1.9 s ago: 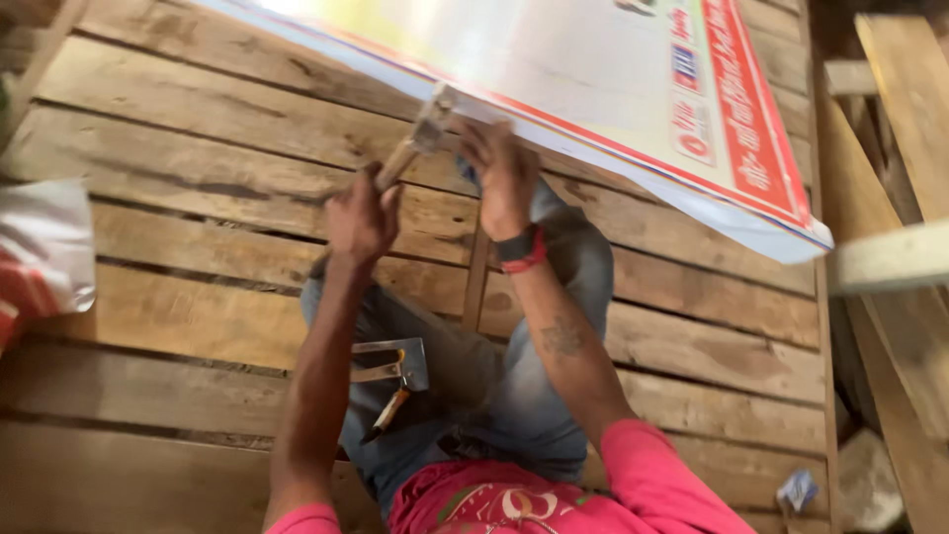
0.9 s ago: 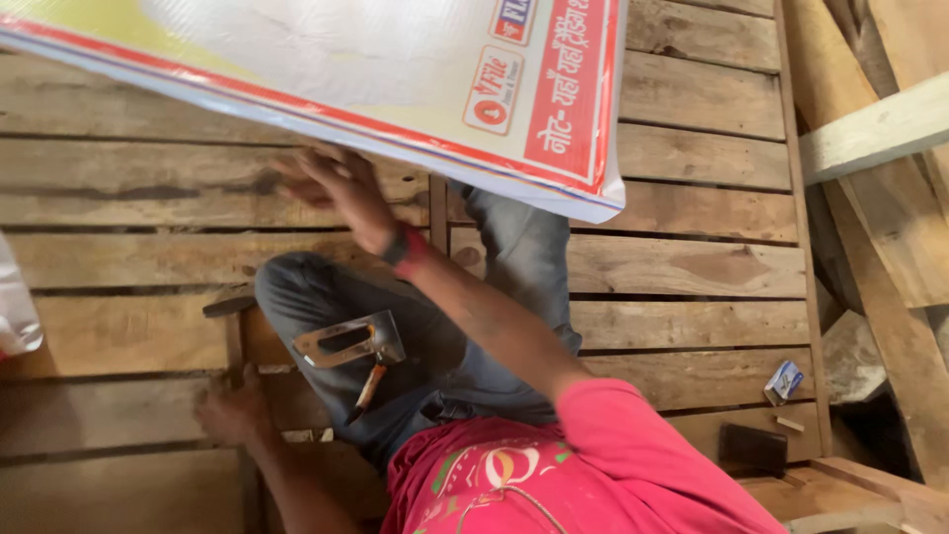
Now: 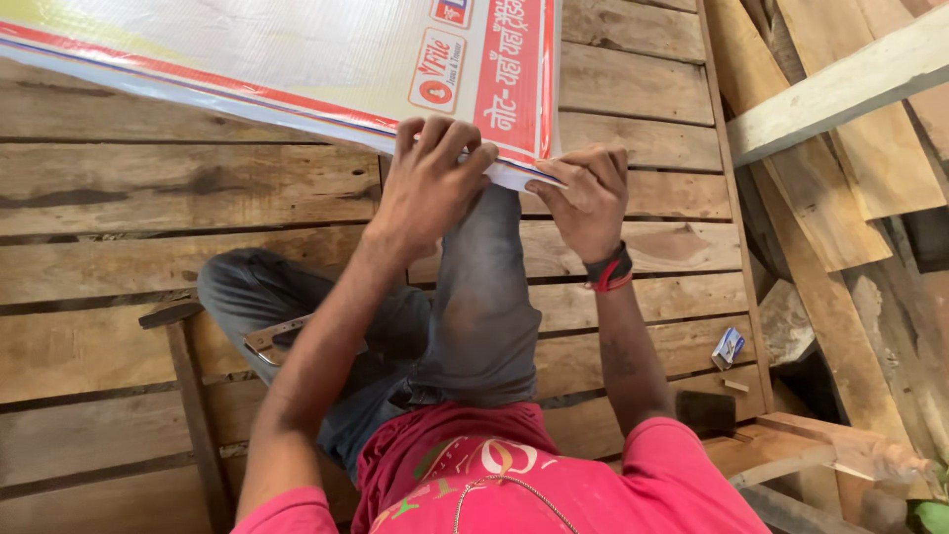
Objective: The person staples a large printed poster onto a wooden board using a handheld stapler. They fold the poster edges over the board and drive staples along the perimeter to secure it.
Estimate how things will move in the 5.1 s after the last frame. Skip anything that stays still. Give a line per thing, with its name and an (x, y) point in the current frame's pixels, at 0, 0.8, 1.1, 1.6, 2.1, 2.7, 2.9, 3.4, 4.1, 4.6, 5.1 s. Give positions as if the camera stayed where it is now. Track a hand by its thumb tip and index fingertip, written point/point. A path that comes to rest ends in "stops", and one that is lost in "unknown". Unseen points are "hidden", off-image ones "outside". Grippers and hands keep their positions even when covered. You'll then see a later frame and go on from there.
poster-covered wooden board: (341, 59) (339, 64) (342, 61) (333, 58) (353, 72) (357, 83) (360, 80) (336, 76) (335, 33) (294, 11) (292, 27)
metal staple gun: (282, 340) (282, 340) (282, 340) (282, 340) (282, 340) (282, 340) (282, 340) (282, 340) (302, 341) (306, 333) (382, 228)
left hand: (487, 183)/(493, 150) (498, 177)/(490, 151) (492, 168)/(485, 162) (489, 174)/(484, 165) (475, 196)/(493, 174) (470, 205)/(489, 173) (468, 207)/(489, 176) (430, 255)/(440, 221) (343, 368)/(318, 326) (328, 339)/(328, 328) (396, 271)/(384, 230)
right hand: (529, 182)/(543, 162) (531, 169)/(528, 160) (519, 178)/(534, 162) (532, 172)/(534, 168) (532, 190)/(528, 187) (537, 194)/(552, 164) (522, 176)/(527, 153) (474, 187)/(487, 168) (431, 115)/(436, 103) (422, 127)/(427, 111) (426, 141)/(424, 137)

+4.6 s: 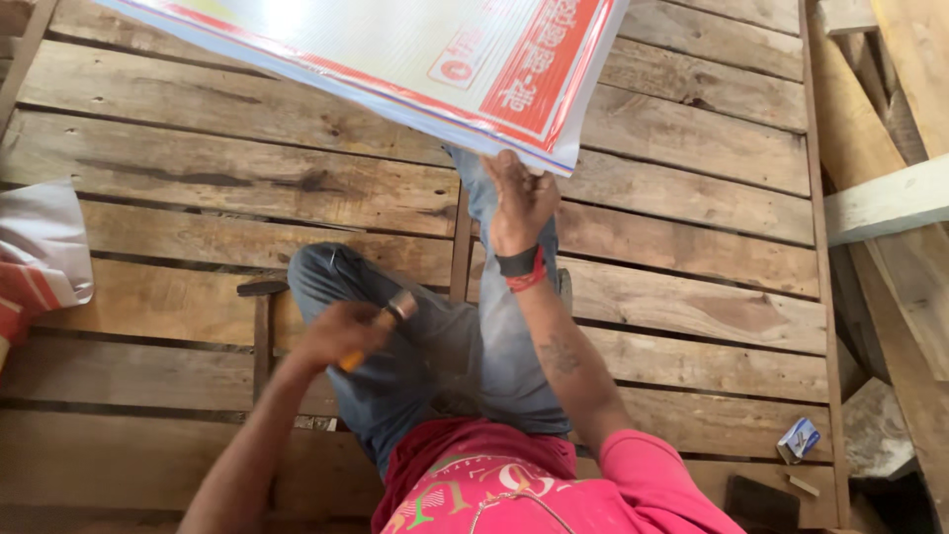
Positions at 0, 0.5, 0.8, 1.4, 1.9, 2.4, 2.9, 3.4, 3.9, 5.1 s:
poster-covered wooden board: (423, 52) (419, 64) (425, 72) (434, 82) (430, 75) (382, 26) (424, 48) (428, 12) (436, 15) (408, 35)
wooden-handled hammer: (262, 378) (262, 378) (262, 378) (262, 378) (262, 378) (262, 378) (262, 378) (262, 378) (249, 366) (418, 197)
metal staple gun: (371, 326) (456, 241) (473, 209) (470, 207) (471, 206) (420, 253) (354, 336) stops
left hand: (387, 338)/(389, 329) (461, 286)/(458, 246) (477, 272)/(465, 209) (488, 247)/(473, 224) (495, 219)/(478, 207) (437, 282)/(428, 260) (388, 348)/(372, 334) (272, 306)/(232, 306) (266, 326)/(253, 326) (456, 215)/(437, 190)
right hand: (509, 160)/(516, 147) (510, 173)/(508, 169) (508, 172)/(504, 168) (513, 172)/(511, 177) (510, 172)/(507, 176) (510, 172)/(514, 154) (514, 175)/(519, 155) (542, 146)/(550, 132) (558, 145)/(570, 121) (558, 159)/(557, 141)

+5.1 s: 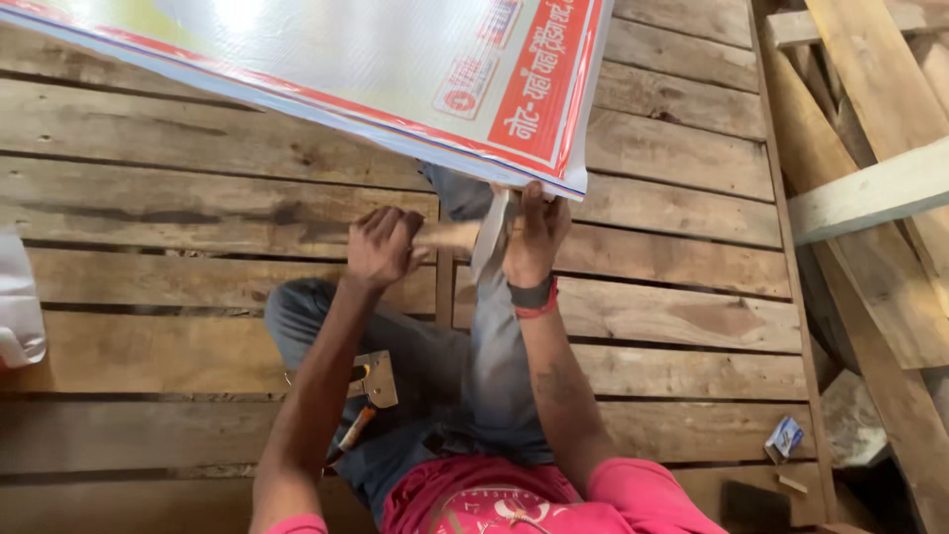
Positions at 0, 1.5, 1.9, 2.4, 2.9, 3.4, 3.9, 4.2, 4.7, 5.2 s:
poster-covered wooden board: (378, 67) (335, 35) (336, 47) (333, 41) (328, 32) (341, 105) (324, 112) (334, 118) (401, 100) (463, 82)
wooden-handled hammer: (400, 237) (190, 354) (210, 433) (227, 452) stops
left hand: (437, 243)/(416, 219) (256, 287)/(232, 289) (233, 384)/(199, 398) (352, 235)/(345, 216) (414, 158)/(388, 146) (429, 287)/(378, 251) (425, 281)/(372, 261) (436, 292)/(374, 267) (431, 277)/(382, 239) (312, 249)/(321, 226)
right hand: (536, 184)/(534, 165) (510, 198)/(520, 171) (502, 206)/(510, 181) (524, 205)/(505, 181) (539, 204)/(504, 171) (605, 197)/(561, 179) (607, 112)/(562, 93) (608, 118)/(564, 99) (622, 141)/(583, 119) (609, 182)/(579, 154)

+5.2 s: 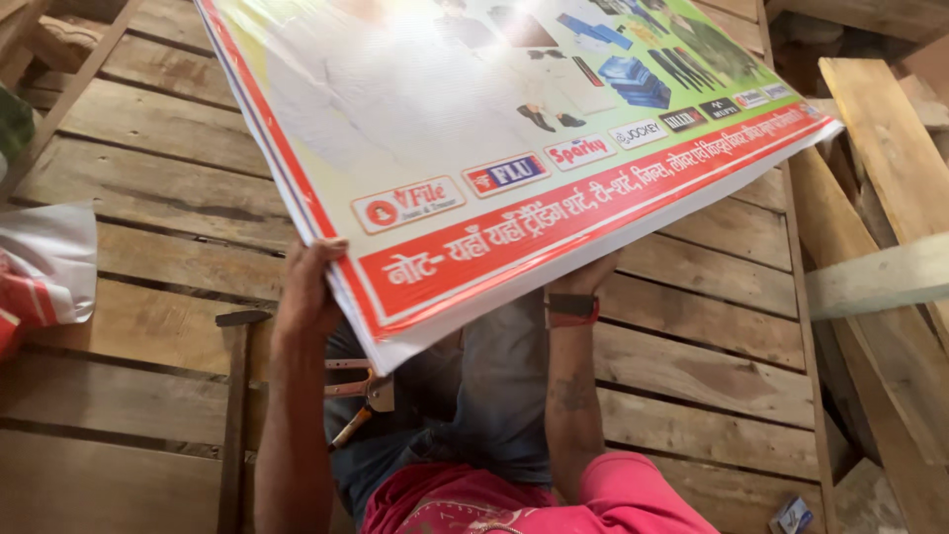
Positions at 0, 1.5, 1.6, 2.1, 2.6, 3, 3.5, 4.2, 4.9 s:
poster-covered wooden board: (497, 126) (570, 122) (567, 124) (555, 125) (559, 113) (560, 108) (553, 114) (562, 107) (557, 115)
left hand: (337, 253)/(350, 235) (220, 195)/(240, 185) (211, 223)/(230, 214) (275, 222)/(262, 222) (259, 225)/(254, 233) (257, 226)/(251, 228) (274, 235)/(264, 228) (296, 249)/(274, 215) (304, 278)/(307, 263)
right hand: (621, 228)/(596, 199) (566, 260)/(561, 245) (568, 274)/(563, 260) (537, 288)/(541, 275) (517, 293)/(522, 281) (373, 268)/(377, 247) (353, 252)/(347, 217) (329, 227)/(333, 201) (298, 208)/(311, 208)

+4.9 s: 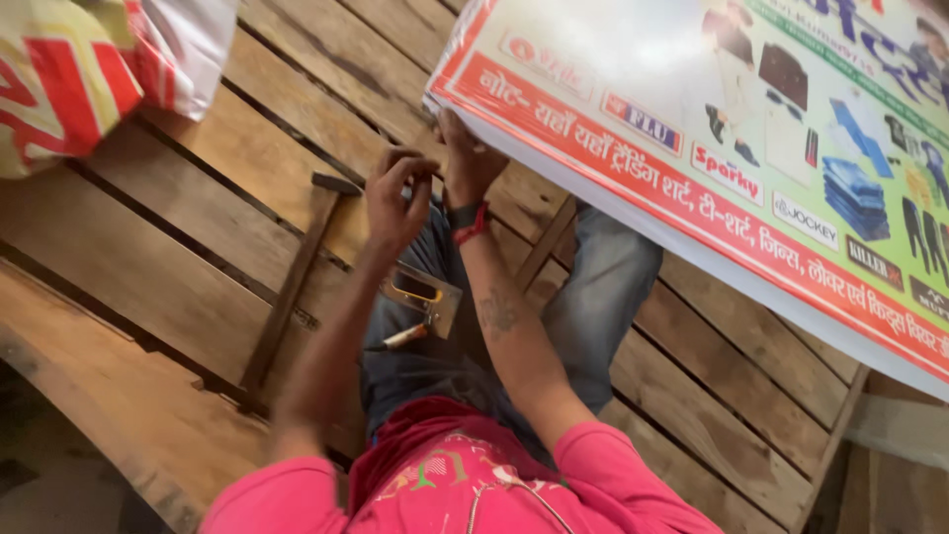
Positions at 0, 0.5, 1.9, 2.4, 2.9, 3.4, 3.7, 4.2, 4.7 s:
poster-covered wooden board: (727, 126) (732, 133) (772, 88) (776, 87) (742, 88) (728, 95) (721, 108) (716, 110) (722, 102)
metal staple gun: (420, 300) (428, 305) (384, 232) (370, 221) (400, 168) (405, 134) stops
left hand: (421, 173)/(431, 160) (406, 346)/(415, 278) (369, 259)/(373, 235) (364, 244)/(361, 237) (383, 216)/(385, 174) (380, 193)/(386, 124) (377, 193)/(385, 127) (406, 171)/(394, 149) (409, 159)/(395, 151)
right hand: (445, 103)/(454, 108) (428, 116)/(453, 101) (427, 107)/(459, 91) (432, 108)/(460, 91) (442, 105)/(474, 90) (446, 120)/(463, 110) stops

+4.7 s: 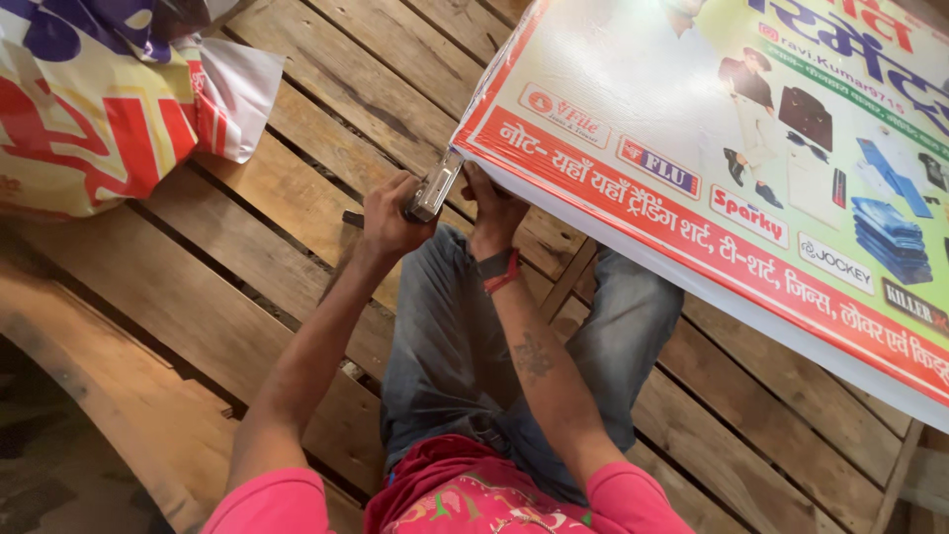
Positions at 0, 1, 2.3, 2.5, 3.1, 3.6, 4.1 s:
poster-covered wooden board: (741, 148) (786, 136) (700, 188) stops
metal staple gun: (433, 188) (436, 248) (457, 290) (456, 289) (450, 317) (461, 384) (469, 390)
left hand: (434, 201)/(421, 194) (446, 287)/(453, 270) (473, 288)/(475, 287) (472, 289)/(476, 285) (457, 353)/(473, 321) (448, 393)/(468, 365) (454, 405)/(472, 373)
right hand: (472, 166)/(485, 161) (467, 172)/(452, 168) (479, 212)/(454, 238) (476, 210)/(454, 236) (512, 220)/(472, 222) (508, 277)/(472, 273) (521, 292)/(487, 282)

